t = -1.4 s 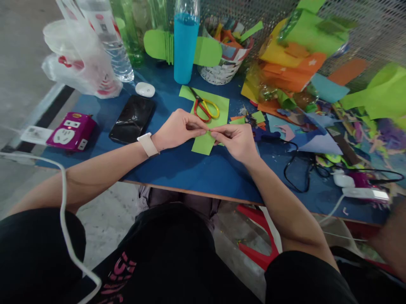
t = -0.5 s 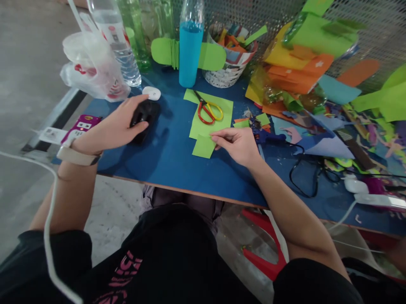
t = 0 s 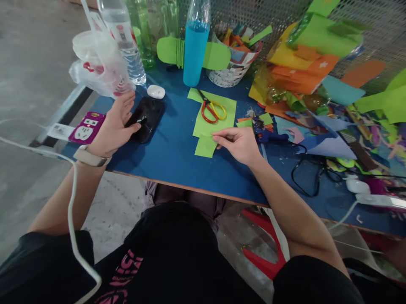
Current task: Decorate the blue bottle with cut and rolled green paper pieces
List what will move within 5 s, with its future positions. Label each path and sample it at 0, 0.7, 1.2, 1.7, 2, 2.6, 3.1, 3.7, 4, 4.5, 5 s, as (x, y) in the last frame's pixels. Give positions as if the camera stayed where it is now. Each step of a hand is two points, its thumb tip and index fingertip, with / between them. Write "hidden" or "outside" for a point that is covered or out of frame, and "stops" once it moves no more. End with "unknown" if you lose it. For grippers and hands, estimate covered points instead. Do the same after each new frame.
left hand: (141, 131)/(135, 93) (139, 118)/(131, 93) (138, 115)/(131, 92) (138, 116)/(129, 91) (140, 117)/(134, 95) (129, 116)/(128, 94) (127, 118)/(126, 94) unknown

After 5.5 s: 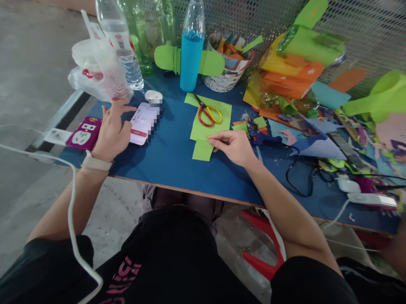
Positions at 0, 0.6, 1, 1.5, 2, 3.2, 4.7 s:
left hand: (129, 125)/(132, 105) (130, 126)/(133, 103) (156, 130)/(164, 116) (211, 135)/(210, 139) (208, 138)/(207, 142) (142, 109)/(156, 80) (141, 125)/(134, 92)

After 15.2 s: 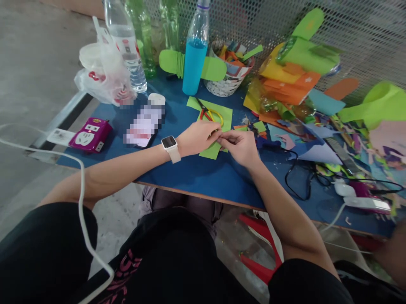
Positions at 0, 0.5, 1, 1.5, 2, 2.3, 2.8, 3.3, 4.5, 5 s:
left hand: (217, 132)/(216, 139) (217, 133)/(208, 142) (216, 136)/(209, 143) (216, 137)/(207, 143) (217, 135)/(199, 140) (217, 136)/(201, 142) (215, 139)/(208, 146) (215, 140)/(210, 146) (217, 139)/(204, 147) (216, 140)/(209, 147)

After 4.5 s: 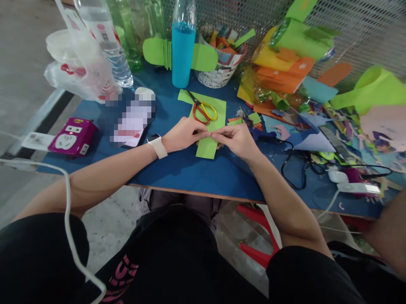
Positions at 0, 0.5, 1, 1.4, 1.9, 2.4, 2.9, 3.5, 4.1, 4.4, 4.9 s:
left hand: (211, 134)/(199, 143) (211, 135)/(204, 143) (209, 136)/(204, 142) (209, 137)/(205, 142) (209, 135)/(198, 143) (210, 133)/(195, 141) (209, 135)/(197, 144) (155, 136)/(146, 116) (144, 142)/(138, 122) stops

